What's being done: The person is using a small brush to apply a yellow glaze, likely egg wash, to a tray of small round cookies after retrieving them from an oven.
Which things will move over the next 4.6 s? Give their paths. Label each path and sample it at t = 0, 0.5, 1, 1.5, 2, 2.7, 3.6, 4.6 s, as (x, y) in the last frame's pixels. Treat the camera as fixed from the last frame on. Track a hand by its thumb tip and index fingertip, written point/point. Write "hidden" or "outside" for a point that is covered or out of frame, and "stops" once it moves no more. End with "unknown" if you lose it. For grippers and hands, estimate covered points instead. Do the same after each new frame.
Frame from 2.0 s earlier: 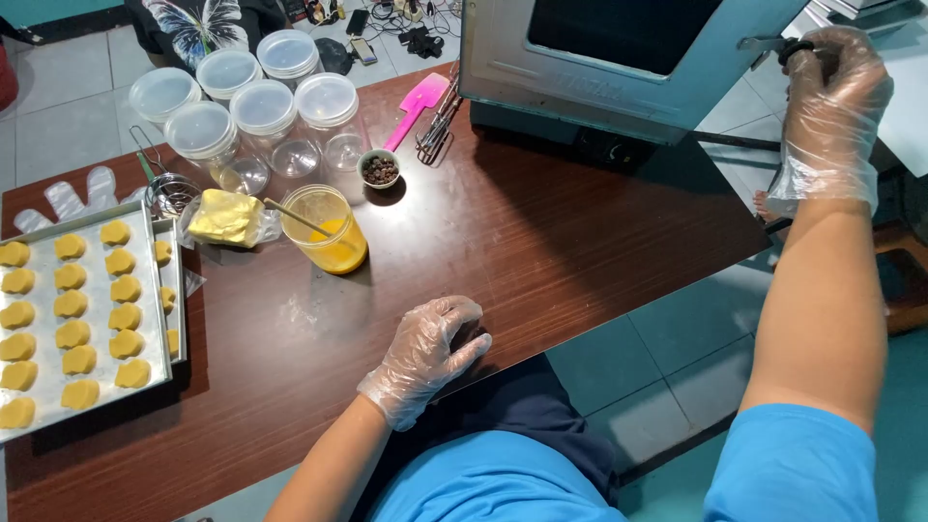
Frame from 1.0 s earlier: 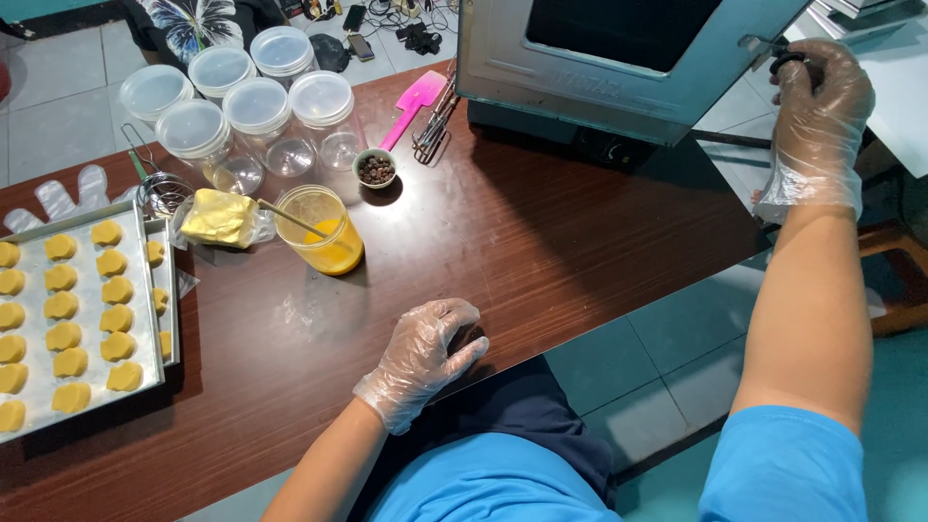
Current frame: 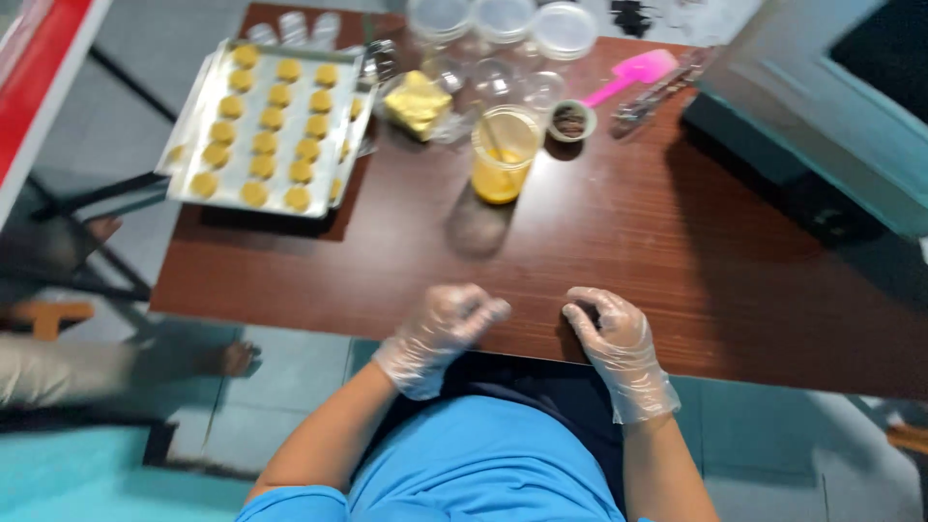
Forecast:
metal baking tray of cookies: (268, 130) (268, 130) (282, 119) (267, 117) (200, 97) (478, 305) (543, 278) (544, 280)
left hand: (503, 306)/(491, 314) (257, 192)/(261, 206) (266, 176)/(262, 185) (243, 168)/(229, 167) (163, 203)/(147, 163) (384, 326)/(399, 308) (463, 273)/(459, 255) (427, 280)/(424, 252)
right hand: (567, 303)/(568, 295) (565, 295)/(570, 287) (561, 293)/(567, 284) (559, 293)/(567, 285) (569, 293)/(569, 290) (611, 313)/(578, 275) (614, 288)/(628, 269) (655, 327)/(690, 290)

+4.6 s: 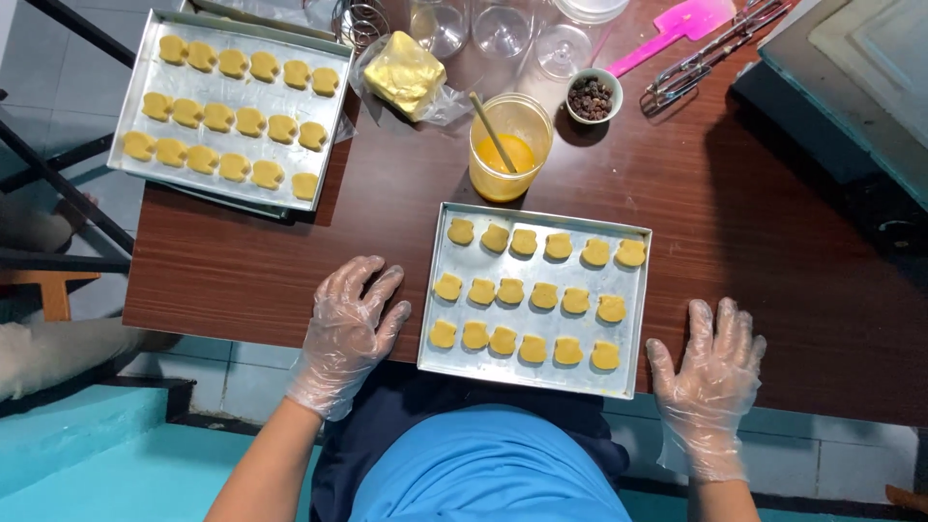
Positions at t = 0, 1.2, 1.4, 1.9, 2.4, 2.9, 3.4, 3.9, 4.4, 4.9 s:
small wooden-handled brush: (493, 133) (493, 133) (493, 133) (493, 133) (493, 133) (493, 133) (494, 137) (509, 150) stops
left hand: (404, 304)/(399, 274) (413, 309)/(398, 256) (411, 307)/(396, 256) (420, 317)/(395, 258) (420, 317)/(396, 257) (419, 315)/(396, 257) (415, 310)/(396, 257) stops
right hand: (657, 343)/(700, 302) (651, 335)/(702, 296) (650, 334)/(705, 295) (642, 341)/(691, 295) (645, 339)/(692, 297) (668, 295)/(710, 263) (457, 110)/(477, 104) (495, 127)/(515, 147) (499, 144)/(513, 147) (502, 131)/(509, 138)

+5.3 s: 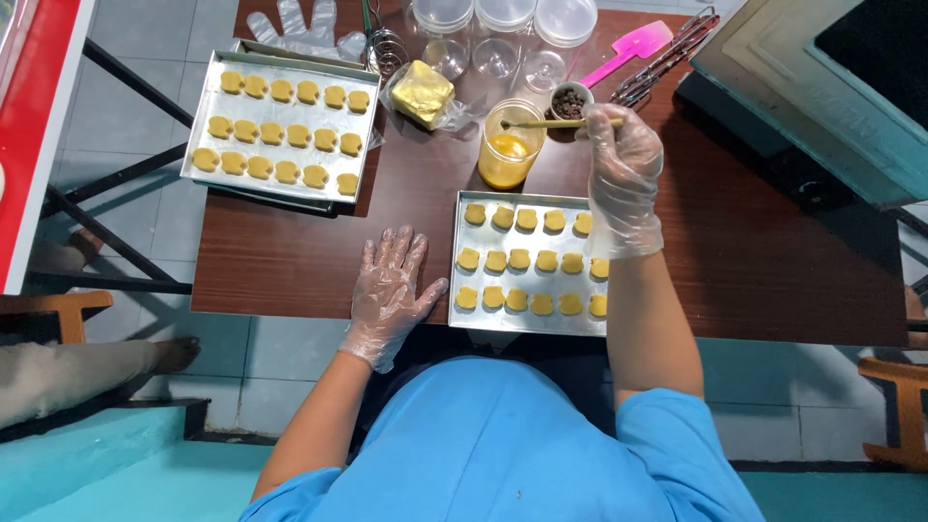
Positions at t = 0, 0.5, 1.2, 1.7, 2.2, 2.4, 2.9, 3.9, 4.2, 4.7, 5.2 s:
small wooden-handled brush: (560, 123) (558, 141) (540, 134) (525, 132) (544, 117) (552, 127) (549, 133) (551, 203) (523, 226) stops
left hand: (447, 284)/(422, 239) (447, 284)/(422, 239) (447, 284)/(422, 239) (442, 280)/(423, 238) (447, 284)/(421, 238) (446, 283)/(421, 239) (446, 282)/(421, 237) (441, 195)/(432, 172) (448, 199)/(446, 181) (456, 211)/(455, 190) (456, 213)/(455, 191)
right hand: (593, 109)/(584, 111) (592, 113)/(586, 122) (572, 120)/(571, 123) (522, 119)/(528, 131) (562, 88)/(557, 96) (579, 100)/(578, 111) (578, 101)/(565, 120) (572, 195)/(574, 199) (534, 221)/(533, 225) (531, 223)/(527, 223) (527, 225)/(525, 224)

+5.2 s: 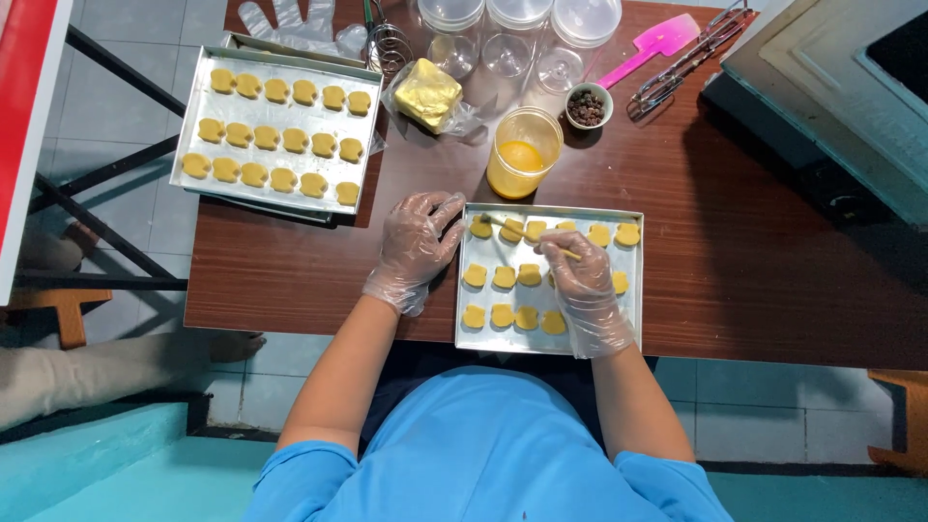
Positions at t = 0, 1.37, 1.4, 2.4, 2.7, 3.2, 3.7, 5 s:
small wooden-handled brush: (531, 238) (539, 241) (536, 245) (536, 240) (532, 244) (530, 243) (529, 242) (520, 221)
right hand: (540, 243)/(537, 241) (551, 246)/(546, 247) (550, 248)/(544, 249) (550, 243)/(544, 244) (546, 244)/(540, 247) (541, 245)/(538, 243) (539, 244)/(535, 244) (522, 225)/(521, 219)

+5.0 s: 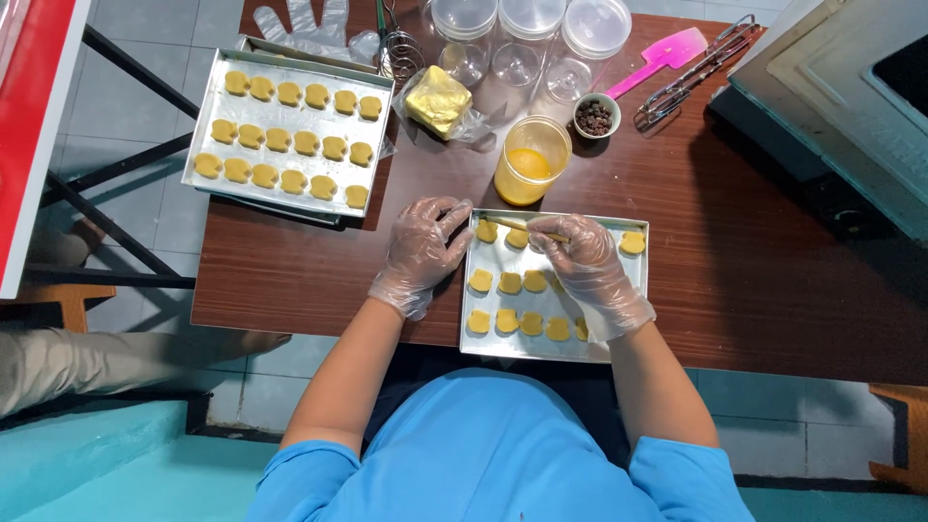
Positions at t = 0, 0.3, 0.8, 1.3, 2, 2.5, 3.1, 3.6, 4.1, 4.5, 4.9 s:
small wooden-handled brush: (526, 228) (524, 228) (541, 236) (529, 249) (541, 248) (543, 249) (537, 253) (538, 252) (531, 249) (563, 249) (573, 242)
right hand: (528, 232)/(527, 225) (533, 235)/(525, 226) (553, 240)/(546, 235) (536, 251)/(533, 245) (550, 255)/(546, 252) (557, 252)/(550, 253) (551, 253)/(548, 256) (554, 247)/(548, 254) (540, 245)/(534, 254) (578, 248)/(575, 252) (585, 242)/(580, 253)

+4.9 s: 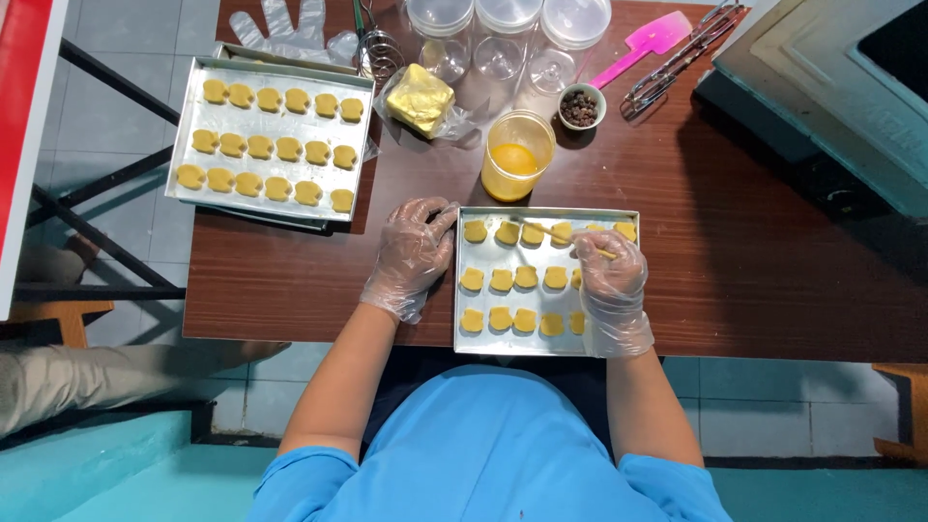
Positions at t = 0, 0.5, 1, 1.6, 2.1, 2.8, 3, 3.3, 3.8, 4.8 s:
right hand: (574, 236)/(570, 247) (569, 242)/(566, 246) (570, 241)/(565, 244) (582, 234)/(579, 240) (584, 242)/(580, 248) (595, 239)/(588, 242) (589, 240)/(584, 242) (590, 236)/(585, 240) (581, 237)/(579, 241) (579, 237)/(579, 238)

